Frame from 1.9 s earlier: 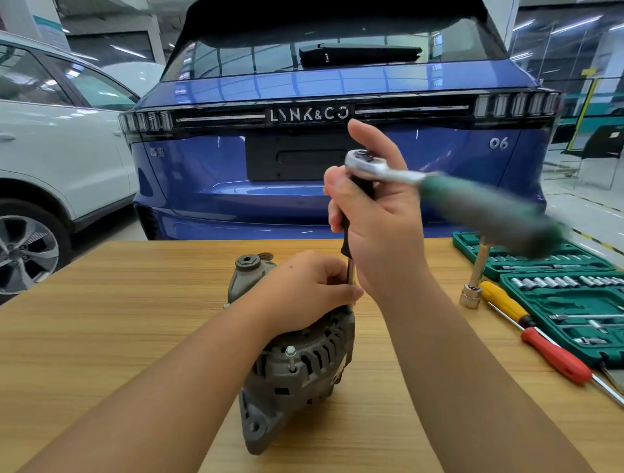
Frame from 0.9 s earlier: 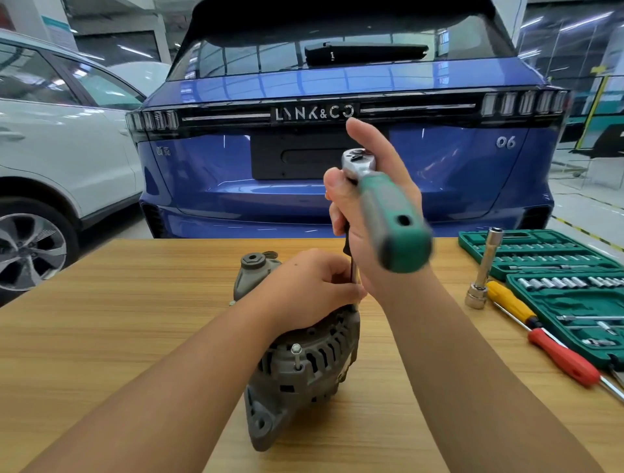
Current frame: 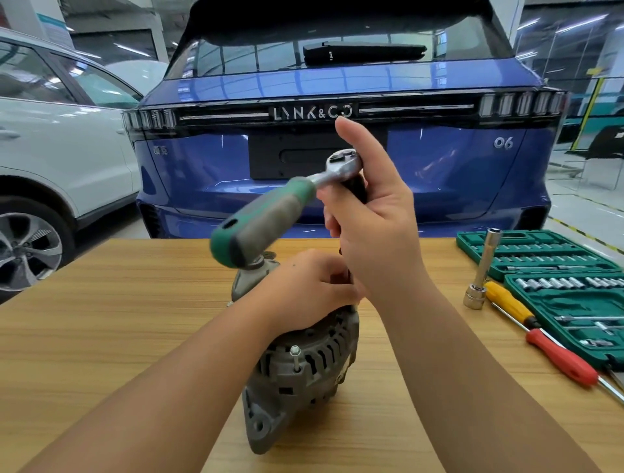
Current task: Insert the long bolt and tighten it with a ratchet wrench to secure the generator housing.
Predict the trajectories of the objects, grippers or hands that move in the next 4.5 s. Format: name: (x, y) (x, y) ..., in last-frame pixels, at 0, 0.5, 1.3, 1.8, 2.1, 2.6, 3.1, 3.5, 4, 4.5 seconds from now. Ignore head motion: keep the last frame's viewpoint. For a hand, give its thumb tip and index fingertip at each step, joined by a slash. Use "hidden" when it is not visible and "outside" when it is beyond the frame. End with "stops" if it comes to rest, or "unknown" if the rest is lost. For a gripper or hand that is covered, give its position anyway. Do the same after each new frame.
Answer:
green-handled ratchet wrench with black extension driver: (300, 190) (407, 142) (336, 133) (381, 181) (321, 197) (403, 184) (308, 136) (404, 187) (299, 142) (294, 189)
right hand: (324, 182)/(333, 120) (341, 159)/(341, 164) (348, 155)/(353, 171) (343, 184)/(347, 129) (345, 158)/(337, 142) (329, 180)/(349, 126) (347, 154)/(346, 168) (328, 180)/(348, 125) (344, 160)/(348, 156) (332, 184)/(339, 127)

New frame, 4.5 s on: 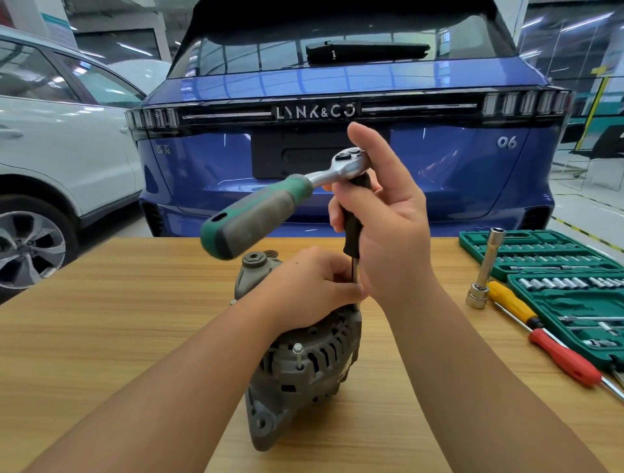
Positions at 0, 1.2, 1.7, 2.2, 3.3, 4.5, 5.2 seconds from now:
green-handled ratchet wrench with black extension driver: (298, 186) (300, 143) (332, 191) (410, 144) (435, 186) (416, 192) (473, 166)
left hand: (368, 285)/(361, 294) (372, 287)/(363, 292) (368, 289)/(365, 288) (371, 286)/(360, 291) (369, 287)/(373, 285) (366, 287)/(365, 292) (368, 288)/(363, 288)
right hand: (336, 182)/(343, 125) (344, 159)/(347, 175) (334, 186)/(348, 124) (353, 162)/(353, 164) (329, 175)/(347, 126) (334, 181)/(348, 128) (334, 174)/(348, 132)

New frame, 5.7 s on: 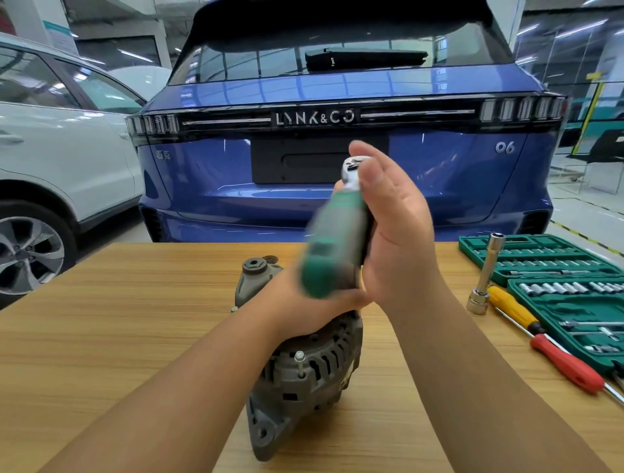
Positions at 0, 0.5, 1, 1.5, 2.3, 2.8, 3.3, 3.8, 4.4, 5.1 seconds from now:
green-handled ratchet wrench with black extension driver: (346, 202) (421, 188) (323, 188) (477, 189) (293, 160) (283, 195) (485, 166) (280, 193) (384, 140) (301, 194)
right hand: (359, 165)/(341, 155) (336, 180)/(360, 135) (350, 159)/(345, 164) (346, 177)/(358, 140) (347, 164)/(346, 169) (337, 192)/(342, 134) (360, 164)/(364, 162) (365, 184)/(347, 136) (337, 194)/(347, 179) (362, 170)/(347, 145)

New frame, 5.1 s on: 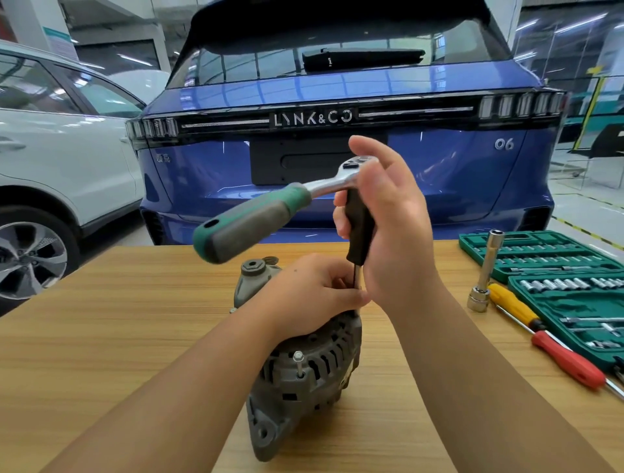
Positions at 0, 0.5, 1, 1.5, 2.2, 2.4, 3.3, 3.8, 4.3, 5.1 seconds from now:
green-handled ratchet wrench with black extension driver: (296, 195) (456, 143) (337, 201) (452, 139) (326, 139) (446, 139) (414, 142) (397, 207) (455, 142) (467, 156)
left hand: (369, 289)/(362, 294) (371, 291)/(363, 296) (368, 291)/(361, 297) (371, 292)/(364, 298) (374, 293)/(369, 296) (374, 294)/(363, 299) (372, 295)/(361, 301) (374, 291)/(387, 281) (373, 292)/(363, 299) (373, 292)/(362, 297)
right hand: (356, 170)/(341, 145) (337, 184)/(347, 143) (363, 168)/(349, 134) (333, 187)/(343, 147) (348, 166)/(349, 167) (342, 183)/(338, 154) (337, 182)/(333, 160) (355, 179)/(343, 133) (346, 177)/(352, 147) (351, 172)/(355, 151)

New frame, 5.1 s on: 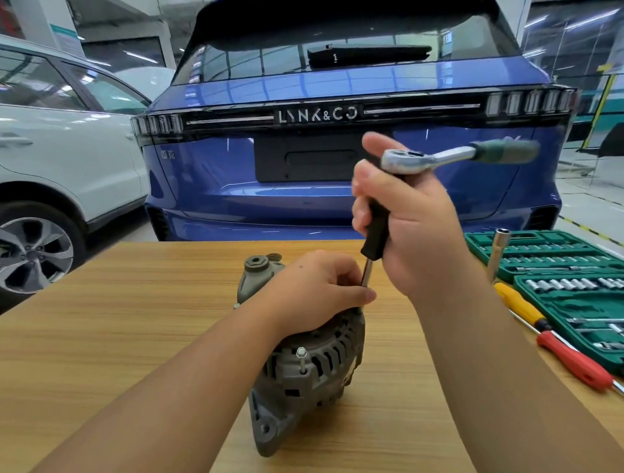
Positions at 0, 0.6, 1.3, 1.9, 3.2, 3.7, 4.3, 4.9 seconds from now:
green-handled ratchet wrench with black extension driver: (474, 151) (319, 206) (402, 201) (480, 152) (348, 188) (461, 149) (353, 197) (432, 190)
left hand: (377, 290)/(366, 295) (373, 290)/(365, 292) (377, 289)/(385, 285) (376, 287)/(367, 294) (372, 289)/(366, 293) (375, 287)/(366, 295) (373, 290)/(365, 289) (371, 287)/(367, 295)
right hand: (355, 168)/(360, 146) (355, 163)/(339, 146) (351, 186)/(353, 132) (352, 171)/(357, 139) (371, 185)/(359, 127) (350, 174)/(354, 146) (361, 160)/(352, 146) (353, 180)/(374, 126)

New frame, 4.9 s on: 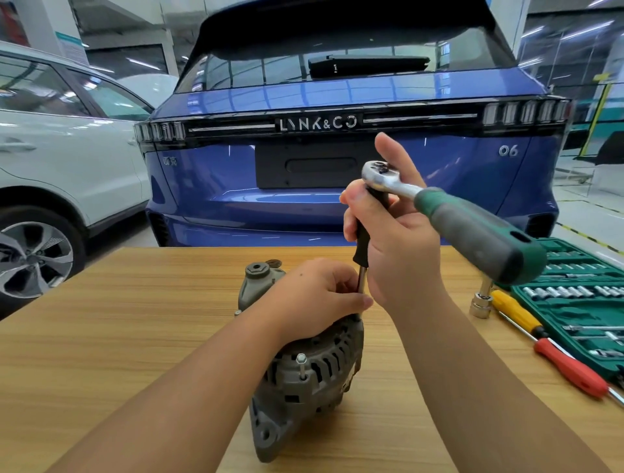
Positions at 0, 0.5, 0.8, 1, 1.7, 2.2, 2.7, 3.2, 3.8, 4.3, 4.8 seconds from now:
green-handled ratchet wrench with black extension driver: (429, 201) (364, 146) (469, 187) (431, 206) (485, 185) (354, 209) (430, 208) (322, 203) (366, 201) (394, 150) (422, 209)
right hand: (353, 190)/(373, 138) (357, 172)/(357, 177) (344, 187)/(357, 144) (350, 196)/(360, 139) (349, 183)/(363, 146) (366, 173)/(354, 152) (343, 188)/(359, 142) (357, 169)/(350, 161) (357, 199)/(357, 141) (356, 173)/(356, 182) (356, 186)/(366, 131)

